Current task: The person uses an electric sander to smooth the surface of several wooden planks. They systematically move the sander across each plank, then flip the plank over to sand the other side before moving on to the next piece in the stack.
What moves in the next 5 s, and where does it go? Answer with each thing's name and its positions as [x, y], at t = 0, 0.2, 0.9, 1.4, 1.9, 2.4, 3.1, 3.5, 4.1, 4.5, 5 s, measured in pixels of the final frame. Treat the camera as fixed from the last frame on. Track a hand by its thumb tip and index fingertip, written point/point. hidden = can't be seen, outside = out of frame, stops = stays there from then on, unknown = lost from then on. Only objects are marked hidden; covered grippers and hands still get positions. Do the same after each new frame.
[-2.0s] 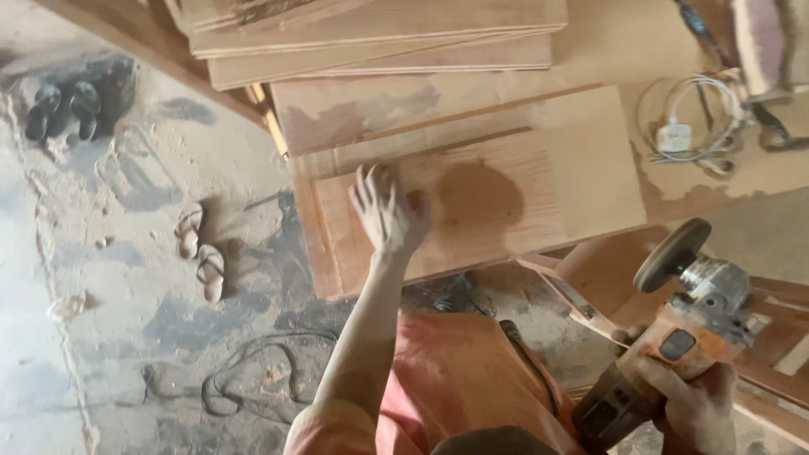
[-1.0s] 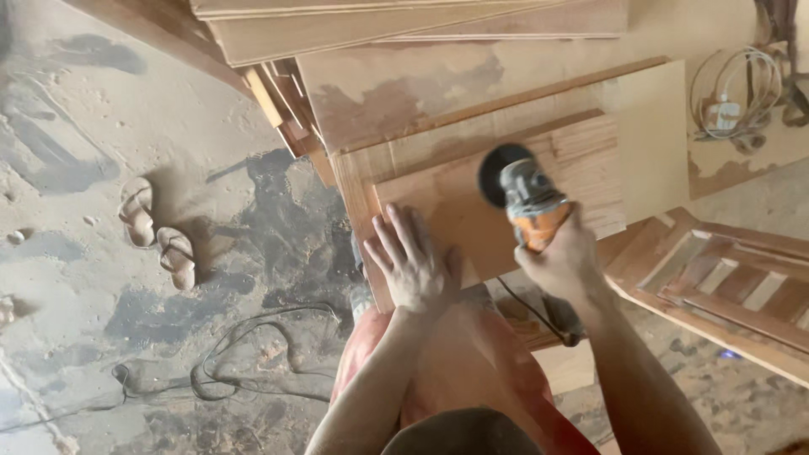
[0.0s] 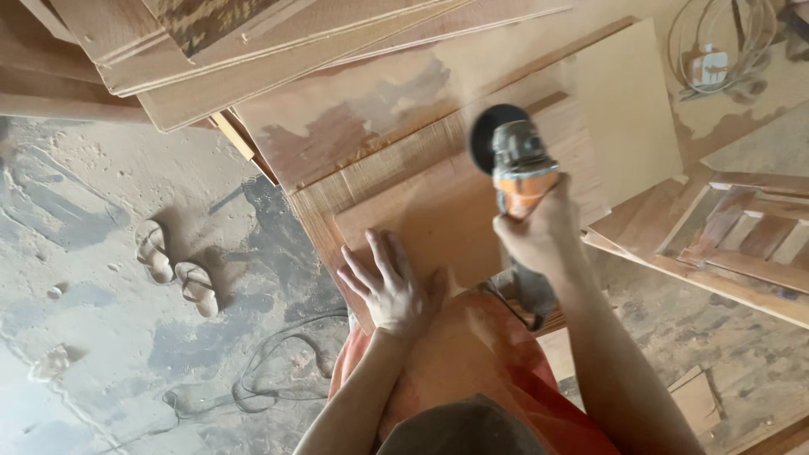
orange and grey electric disc sander: [523, 185] [483, 204] [405, 234] [411, 239] [531, 186] [638, 160] [473, 237] [419, 254] [532, 215] [621, 179] [488, 223]
pale wooden plank with small knots: [470, 209] [476, 207] [482, 193] [476, 188] [472, 203] [482, 202] [477, 197] [470, 198] [466, 193] [466, 183] [498, 181]
left hand: [441, 272]/[388, 236] [439, 273]/[390, 240] [413, 313]/[364, 253] [409, 310]/[364, 257] [411, 310]/[363, 259] [418, 315]/[370, 258] [411, 309]/[382, 281] [395, 309]/[383, 292] [392, 303]/[379, 289] [397, 301]/[385, 288] [425, 299]/[395, 198]
right hand: [506, 216]/[542, 183] [470, 235]/[502, 199] [401, 262]/[428, 223] [413, 271]/[430, 223] [516, 215]/[556, 177] [606, 188]/[633, 161] [461, 267]/[493, 230] [412, 285]/[439, 244] [509, 240]/[552, 209] [586, 198]/[636, 173] [497, 260]/[519, 215]

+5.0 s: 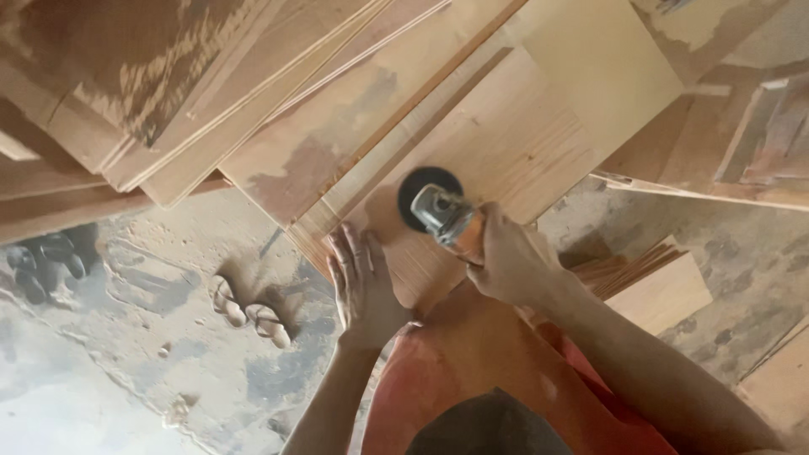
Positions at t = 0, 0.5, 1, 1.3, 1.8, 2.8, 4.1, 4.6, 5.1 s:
orange and grey electric disc sander: [460, 227] [568, 142] [516, 184] [483, 234] [588, 153] [557, 123] [489, 225] [594, 153] [519, 224]
pale wooden plank with small knots: [465, 179] [450, 190] [460, 181] [457, 177] [453, 184] [446, 183] [442, 178] [438, 184] [428, 169]
left hand: [423, 312]/[367, 227] [413, 316]/[363, 237] [420, 316]/[362, 230] [415, 316]/[359, 231] [410, 318]/[362, 228] stops
right hand: [477, 262]/[492, 210] [559, 178]/[605, 136] [510, 220]/[545, 181] [490, 276]/[512, 228] [567, 182]/[623, 154] [542, 164]/[590, 124] [496, 258]/[514, 207] [583, 196]/[629, 154] [527, 267]/[547, 223]

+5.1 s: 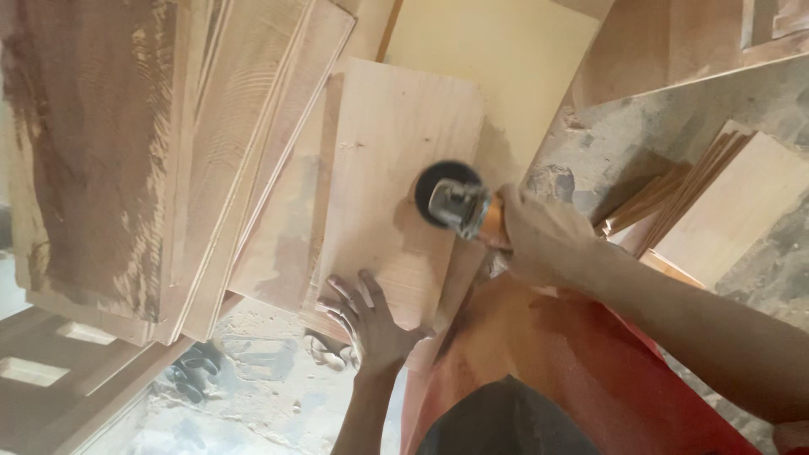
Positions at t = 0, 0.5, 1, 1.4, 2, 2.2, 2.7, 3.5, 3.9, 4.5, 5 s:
orange and grey electric disc sander: [483, 215] [540, 93] [499, 176] [496, 141] [520, 110] [569, 78] [612, 186] [726, 147] [738, 153] [622, 187] [493, 200]
pale wooden plank with small knots: [397, 192] [403, 196] [394, 195] [389, 197] [394, 197] [408, 193] [383, 163] [435, 205] [418, 194] [444, 183] [417, 215]
left hand: [435, 329]/[361, 270] [434, 329]/[365, 272] [432, 329]/[359, 270] [433, 324]/[358, 270] [439, 324]/[360, 268] [435, 315]/[368, 261] [388, 266]/[324, 257] [529, 252]/[526, 251] [551, 172]/[539, 173] [390, 191]/[354, 184] [358, 258]/[311, 257]
right hand: [506, 252]/[511, 202] [536, 137]/[577, 81] [521, 214]/[537, 170] [506, 189]/[533, 134] [524, 147]/[555, 84] [547, 114]/[560, 76] [595, 216]/[591, 189] [726, 188]/[694, 156] [741, 188]/[706, 164] [604, 232]/[603, 210] [498, 244]/[491, 206]

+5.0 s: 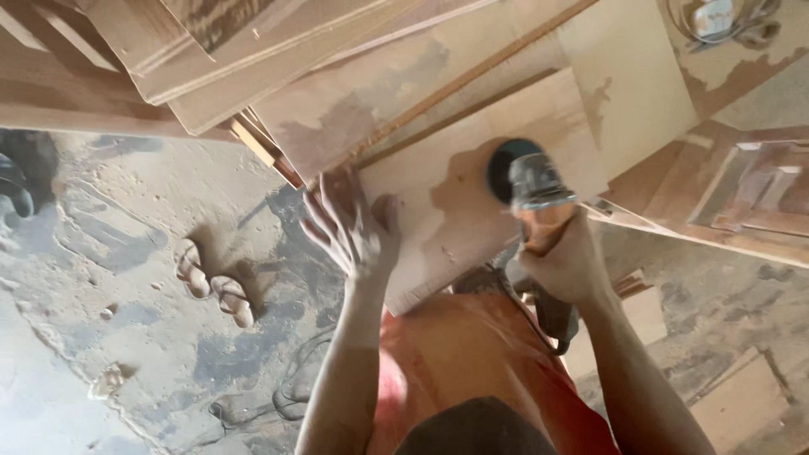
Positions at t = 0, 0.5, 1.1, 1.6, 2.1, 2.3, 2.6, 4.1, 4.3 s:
orange and grey electric disc sander: [545, 215] [517, 186] [575, 141] [604, 142] [498, 221] [533, 196] [604, 174] [540, 164] [593, 138]
pale wooden plank with small knots: [474, 190] [472, 184] [466, 189] [470, 187] [490, 182] [486, 181] [483, 185] [478, 183] [489, 181]
left hand: [389, 196]/[347, 166] [431, 230]/[379, 183] [450, 253]/[391, 188] [446, 263]/[392, 193] [455, 257]/[401, 189] [454, 258]/[398, 189] [455, 258]/[400, 191] [445, 252]/[401, 195] [447, 254]/[405, 198]
right hand: [528, 253]/[536, 219] [510, 215]/[533, 171] [559, 173]/[593, 132] [573, 170]/[593, 147] [492, 252]/[518, 213] [521, 226]/[553, 203] [580, 196]/[622, 169] [530, 197]/[568, 165] [569, 175]/[615, 146]

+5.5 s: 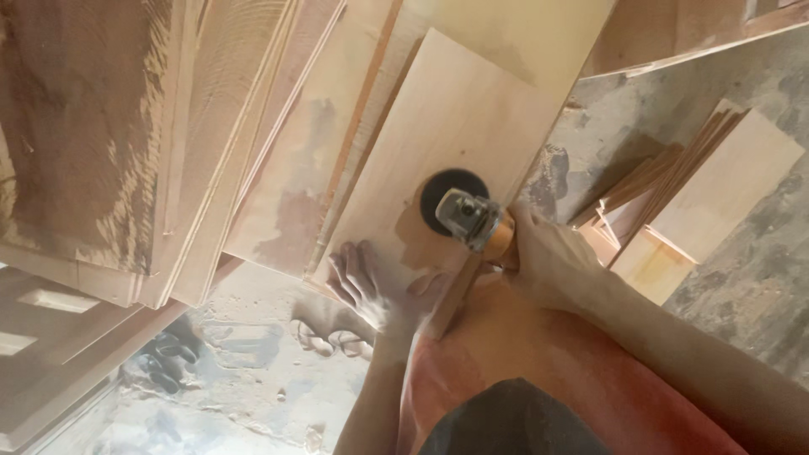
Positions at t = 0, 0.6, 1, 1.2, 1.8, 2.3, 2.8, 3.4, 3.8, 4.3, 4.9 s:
orange and grey electric disc sander: [488, 230] [715, 160] [703, 258] [711, 285] [752, 343] [724, 401] [697, 430] [753, 388] outside hidden hidden
pale wooden plank with small knots: [434, 177] [441, 202] [453, 196] [451, 195] [404, 217] [649, 236] [730, 227] [736, 186] stops
dark brown streaked wooden plank: [82, 126] [82, 126] [82, 126] [82, 126] [82, 126] [82, 126] [82, 126] [82, 126] [82, 126] [82, 126] [63, 144]
left hand: [450, 269]/[372, 243] [433, 268]/[361, 250] [403, 266]/[330, 251] [421, 277]/[355, 284] [397, 327]/[378, 299] [592, 269]/[575, 248] [687, 236]/[677, 223] [514, 249]/[512, 254] [448, 262]/[446, 254] [223, 234]/[205, 235] [178, 209]/[187, 221]
right hand: [511, 264]/[519, 213] [664, 189]/[704, 145] [666, 273]/[695, 241] [682, 302]/[707, 278] [730, 348]/[758, 330] [716, 394]/[717, 389] [684, 422]/[689, 420] [748, 389]/[761, 376] [796, 355]/[799, 330] [661, 284]/[656, 254] [611, 232]/[596, 198]

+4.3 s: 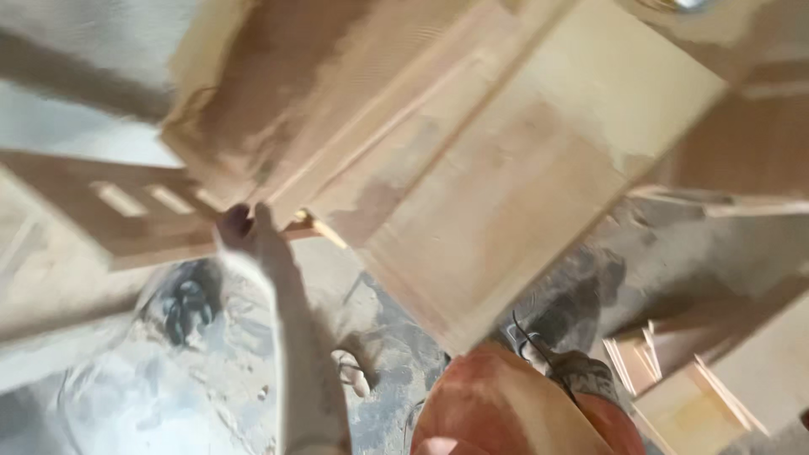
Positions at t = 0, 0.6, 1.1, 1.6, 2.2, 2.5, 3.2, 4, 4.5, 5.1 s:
orange and grey electric disc sander: hidden hidden [746, 225] [751, 248] [682, 274] [645, 238] [460, 266] [555, 155] [442, 219] [565, 125]
dark brown streaked wooden plank: [284, 82] [215, 64] [334, 238] [426, 284] [416, 235] [429, 229] [441, 203] [424, 199] [434, 187] [432, 197]
left hand: [255, 206]/[240, 204] [226, 178]/[229, 192] [350, 355]/[339, 326] [411, 383]/[396, 356] [388, 332]/[386, 332] [403, 333]/[370, 321] [378, 272]/[348, 254] [430, 272]/[352, 244] [423, 269]/[349, 251] [429, 277]/[347, 253]
right hand: [654, 331]/[653, 303] [605, 266]/[596, 235] [658, 269]/[637, 234] [732, 293]/[687, 247] [688, 316]/[653, 270] [640, 275]/[618, 232] [467, 301]/[456, 271] [523, 188]/[550, 174] [455, 255]/[463, 203] [544, 154]/[575, 110]

